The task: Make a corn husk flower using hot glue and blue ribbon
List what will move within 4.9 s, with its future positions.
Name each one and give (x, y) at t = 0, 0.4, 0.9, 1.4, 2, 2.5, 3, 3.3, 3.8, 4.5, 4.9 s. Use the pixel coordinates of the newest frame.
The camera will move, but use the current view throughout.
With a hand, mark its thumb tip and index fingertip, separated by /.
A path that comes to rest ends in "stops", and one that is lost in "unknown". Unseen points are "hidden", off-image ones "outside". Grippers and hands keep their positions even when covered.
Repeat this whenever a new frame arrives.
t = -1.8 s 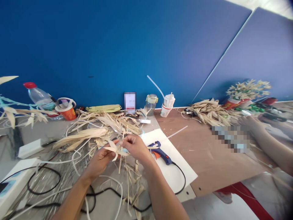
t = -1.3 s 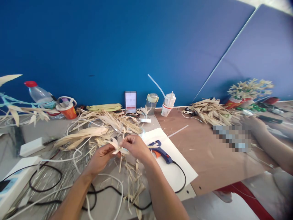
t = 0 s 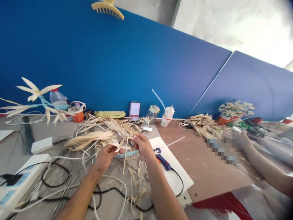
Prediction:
small corn husk flower: (119, 147) (116, 145) (113, 144) (110, 142) (111, 142) (112, 143) (113, 143) (115, 145) stops
black-handled scissors: (131, 141) (131, 141) (131, 141) (131, 141) (131, 141) hidden hidden hidden (125, 135) (133, 136) (133, 138)
thin pale stick: (125, 156) (125, 156) (125, 156) (126, 156) (142, 144) (138, 139) (133, 132) stops
left hand: (121, 150)/(120, 149) (118, 148)/(117, 147) (115, 147)/(113, 146) (111, 145)/(112, 145) (112, 145)/(113, 147) (113, 145)/(114, 147) (114, 145)/(115, 148) (114, 146)/(116, 150) stops
right hand: (134, 136)/(134, 138) (145, 141)/(144, 143) (136, 143)/(133, 145) (127, 140)/(131, 141) (137, 133)/(139, 131) (127, 141)/(128, 137) (118, 147)/(125, 138) (121, 146)/(128, 138) (125, 136)/(128, 135) (136, 141)/(133, 135) (134, 136)/(135, 139)

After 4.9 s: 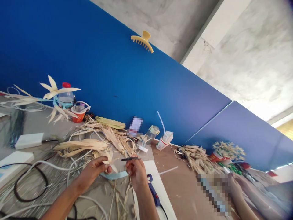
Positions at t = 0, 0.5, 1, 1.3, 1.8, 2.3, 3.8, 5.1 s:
small corn husk flower: (109, 161) (110, 161) (110, 163) (113, 167) (116, 169) (116, 173) (116, 176) (113, 167)
black-handled scissors: (132, 159) (131, 161) (123, 164) (122, 165) (139, 171) (144, 181) (139, 183) (121, 150)
left hand: (110, 164)/(110, 164) (110, 163)/(109, 167) (112, 167)/(111, 170) (113, 170)/(113, 171) (114, 171)/(112, 172) (114, 175)/(112, 177) (114, 178)/(112, 182) (112, 170)/(112, 172)
right hand: (133, 156)/(132, 159) (126, 164)/(130, 160) (117, 166)/(120, 161) (117, 171)/(118, 167) (141, 179)/(136, 172) (149, 192)/(141, 187) (151, 191)/(140, 188) (125, 150)/(124, 153)

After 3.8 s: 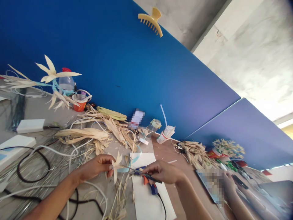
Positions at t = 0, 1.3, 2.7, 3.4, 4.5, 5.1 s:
small corn husk flower: (116, 165) (113, 156) (113, 153) (106, 145) (109, 145) (110, 146)
black-handled scissors: (139, 172) (121, 141) stops
blue hot glue gun: (148, 178) (148, 178) (148, 178) (148, 178) (147, 174) (158, 172)
left hand: (114, 167)/(112, 170) (112, 159)/(112, 161) (112, 156)/(112, 159) (108, 147)/(107, 148) (109, 149)/(107, 148) (110, 150)/(108, 149)
right hand: (150, 181)/(139, 177) (126, 141)/(124, 143) (134, 137)/(134, 138) (133, 141)/(131, 138) (154, 176)/(153, 177) (161, 176)/(159, 182)

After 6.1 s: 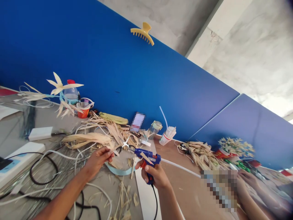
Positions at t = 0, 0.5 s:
blue hot glue gun: (148, 157) (138, 156)
right hand: (146, 166)/(139, 162) (136, 165)/(131, 169)

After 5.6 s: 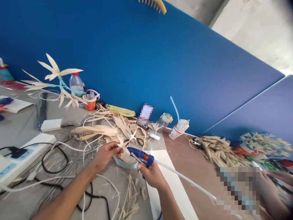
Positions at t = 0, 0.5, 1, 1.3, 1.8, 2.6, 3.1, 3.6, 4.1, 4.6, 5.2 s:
small corn husk flower: (122, 145) (120, 143) (121, 145) (118, 146) (119, 147) (122, 147) (123, 147) (123, 148) (121, 146) (112, 136) (114, 136)
blue hot glue gun: (142, 156) (157, 149) (170, 166) (165, 162) (159, 167) (162, 164) stops
light blue ribbon: (129, 166) (129, 166) (129, 166) (129, 166) (129, 166) (129, 166) (129, 166) (129, 166) (129, 166) (142, 163) (149, 145)
left hand: (122, 148)/(121, 150) (120, 146)/(118, 147) (120, 147)/(119, 147) (120, 149)/(119, 147) (122, 151)/(121, 148) (122, 150)/(122, 150) (121, 150)/(124, 151) (123, 150)/(123, 150) (121, 146)/(120, 150) (114, 139)/(112, 141) (114, 140)/(113, 141)
right hand: (136, 163)/(133, 161) (157, 152)/(151, 154) (171, 169)/(170, 172) (163, 162)/(162, 168) (156, 158)/(151, 157) (123, 149)/(122, 150) (124, 149)/(125, 149) (124, 150)/(126, 150) (124, 150)/(123, 151) (115, 157)/(118, 153) (154, 136)/(152, 138)

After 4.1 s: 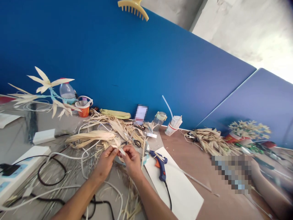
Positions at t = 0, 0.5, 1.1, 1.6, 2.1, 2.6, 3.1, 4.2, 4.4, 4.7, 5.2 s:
small corn husk flower: (119, 149) (110, 140) (111, 140) (109, 140) (110, 141) (111, 141) (112, 141) (109, 142) (107, 140) (108, 139) (110, 143)
light blue ribbon: (144, 160) (141, 162) (146, 144) (126, 163) (121, 164) (121, 164) (121, 164) (125, 157) (125, 157) (125, 161) (124, 158)
left hand: (119, 149)/(119, 153) (111, 143)/(109, 145) (112, 144)/(110, 145) (110, 144)/(110, 143) (113, 145)/(111, 144) (113, 146)/(112, 144) (114, 146)/(113, 145) (110, 145)/(109, 144) (109, 144)/(108, 144) (109, 143)/(108, 145) (112, 147)/(111, 148)
right hand: (123, 152)/(122, 153) (115, 160)/(117, 156) (150, 135)/(148, 137) (138, 146)/(133, 143) (131, 137)/(131, 136) (139, 140)/(133, 139) (140, 139)/(135, 140) (146, 117)/(147, 118) (143, 122)/(140, 123) (131, 143)/(131, 141) (128, 147)/(129, 143)

